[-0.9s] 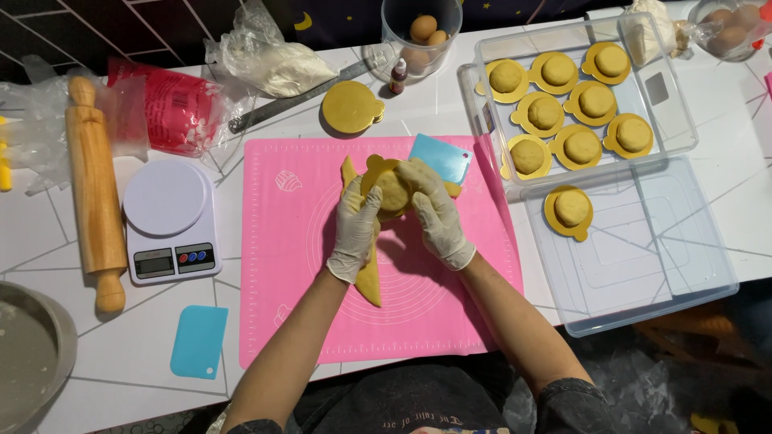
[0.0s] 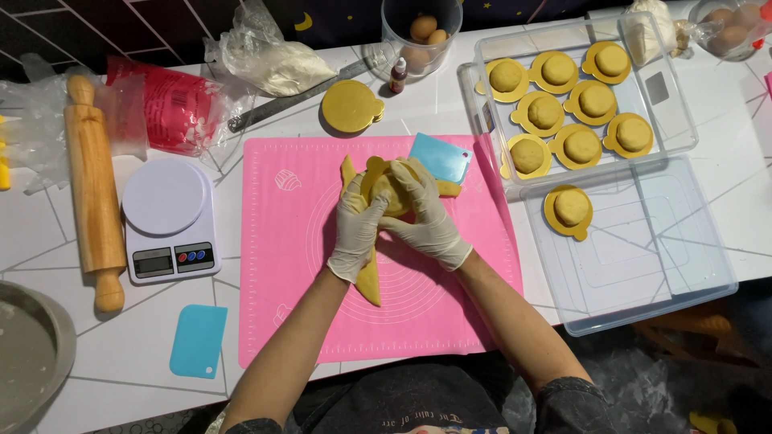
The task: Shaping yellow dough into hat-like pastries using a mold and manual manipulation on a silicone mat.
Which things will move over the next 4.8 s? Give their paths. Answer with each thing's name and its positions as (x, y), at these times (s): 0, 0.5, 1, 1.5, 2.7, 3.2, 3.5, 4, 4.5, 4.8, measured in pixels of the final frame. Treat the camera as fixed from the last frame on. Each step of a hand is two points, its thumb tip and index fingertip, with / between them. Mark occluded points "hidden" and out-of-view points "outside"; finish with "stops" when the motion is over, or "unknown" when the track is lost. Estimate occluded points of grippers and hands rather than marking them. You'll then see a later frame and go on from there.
yellow dough pastry on round gold base: (391, 190) (394, 201) (386, 204) (369, 214) (582, 275) stops
left hand: (394, 188)/(380, 166) (373, 187)/(385, 171) (362, 190)/(369, 173) (362, 182)/(375, 172) (378, 197)/(376, 175) (377, 195)/(374, 174) (375, 195)/(372, 175) (373, 193)/(369, 174) stops
right hand: (372, 224)/(389, 166) (373, 231)/(395, 168) (408, 175)/(410, 169) (395, 199)/(394, 190) (596, 288)/(606, 274) (603, 292)/(611, 286) (600, 288)/(613, 287) (601, 288)/(610, 291) (502, 245)/(505, 237) (444, 239)/(441, 227)

